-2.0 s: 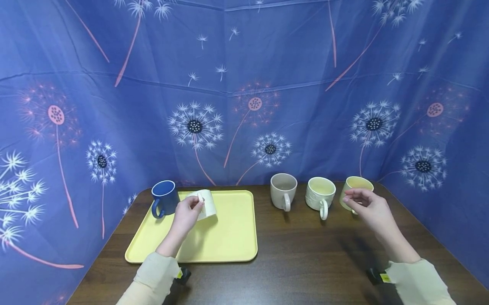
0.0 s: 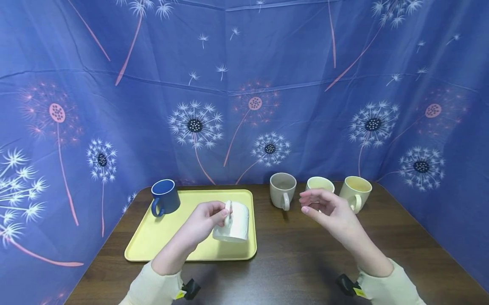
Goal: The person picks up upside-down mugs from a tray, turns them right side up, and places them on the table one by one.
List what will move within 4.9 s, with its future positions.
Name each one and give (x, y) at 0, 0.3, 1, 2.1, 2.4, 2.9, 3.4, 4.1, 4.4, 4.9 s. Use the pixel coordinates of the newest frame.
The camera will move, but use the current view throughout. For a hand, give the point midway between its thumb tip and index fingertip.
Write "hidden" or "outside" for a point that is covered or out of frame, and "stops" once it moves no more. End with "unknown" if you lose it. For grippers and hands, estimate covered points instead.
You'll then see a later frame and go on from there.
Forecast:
white embossed mug: (232, 222) (241, 228) (256, 240) (268, 256) (270, 256) (274, 254) (278, 251) (281, 253) (281, 254) (275, 254)
left hand: (233, 214) (241, 220) (255, 230) (270, 243) (271, 243) (273, 238) (273, 229) (274, 233) stops
right hand: (308, 204) (299, 211) (287, 220) (272, 233) (273, 232) (277, 230) (284, 225) (292, 227) (293, 229) (293, 234)

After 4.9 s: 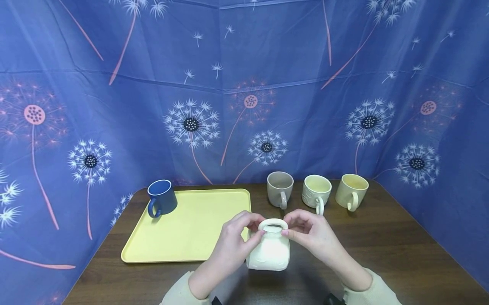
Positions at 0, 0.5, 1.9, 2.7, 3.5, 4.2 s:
white embossed mug: (269, 251) (261, 253) (256, 255) (258, 251) (265, 236) (275, 229)
left hand: (270, 229) (267, 232) (271, 238) (275, 237) (245, 218) (202, 203)
right hand: (288, 230) (286, 238) (278, 251) (281, 252) (290, 249) (299, 246)

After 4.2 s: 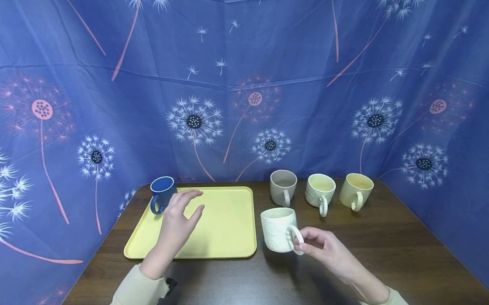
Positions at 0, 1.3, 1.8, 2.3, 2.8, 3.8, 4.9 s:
white embossed mug: (279, 230) (289, 225) (289, 227) (289, 228) (291, 230) stops
left hand: (205, 202) (157, 201) (154, 206) (157, 212) (158, 217) (160, 217) (164, 211)
right hand: (302, 247) (303, 251) (304, 254) (303, 258) (304, 268) (303, 274) (310, 260)

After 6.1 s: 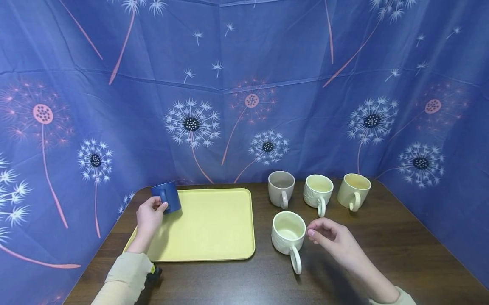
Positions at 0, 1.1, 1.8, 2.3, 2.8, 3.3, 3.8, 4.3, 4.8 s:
dark blue mug: (167, 198) (179, 206) (189, 207) (200, 211) (215, 218) (229, 227) (240, 240) (252, 256) (258, 266)
left hand: (166, 204) (175, 202) (185, 204) (197, 207) (212, 215) (226, 223) (239, 235) (252, 250) (258, 260)
right hand: (313, 233) (305, 233) (301, 232) (297, 227) (293, 227) (288, 229) (279, 233) (272, 238) (267, 246)

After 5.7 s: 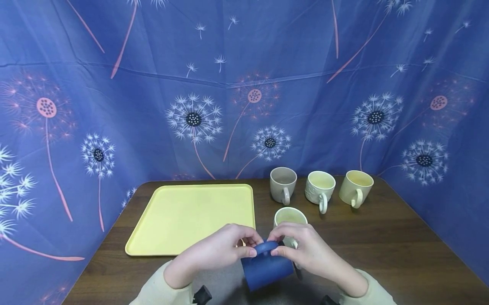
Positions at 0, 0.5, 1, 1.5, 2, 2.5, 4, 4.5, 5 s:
dark blue mug: (267, 266) (268, 261) (271, 255) (269, 254) (267, 255) (265, 256) (266, 260) (269, 248) (280, 233)
left hand: (265, 255) (266, 251) (268, 242) (269, 240) (271, 238) (272, 236) (277, 239) (271, 230) (256, 223)
right hand: (273, 251) (276, 247) (280, 240) (282, 241) (284, 244) (282, 248) (280, 250) (290, 245) (306, 235)

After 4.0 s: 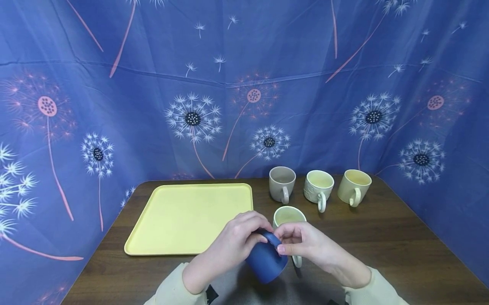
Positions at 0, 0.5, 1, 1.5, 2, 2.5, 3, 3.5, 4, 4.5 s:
dark blue mug: (266, 258) (268, 246) (279, 231) (298, 214) (317, 206) (327, 207) (329, 213) (328, 216) (326, 220) (328, 223)
left hand: (276, 237) (270, 228) (255, 222) (242, 226) (226, 228) (216, 230) (212, 231) stops
right hand: (280, 248) (289, 243) (305, 233) (328, 220) (347, 217) (354, 219) (354, 225) (349, 230) (346, 236) (349, 244)

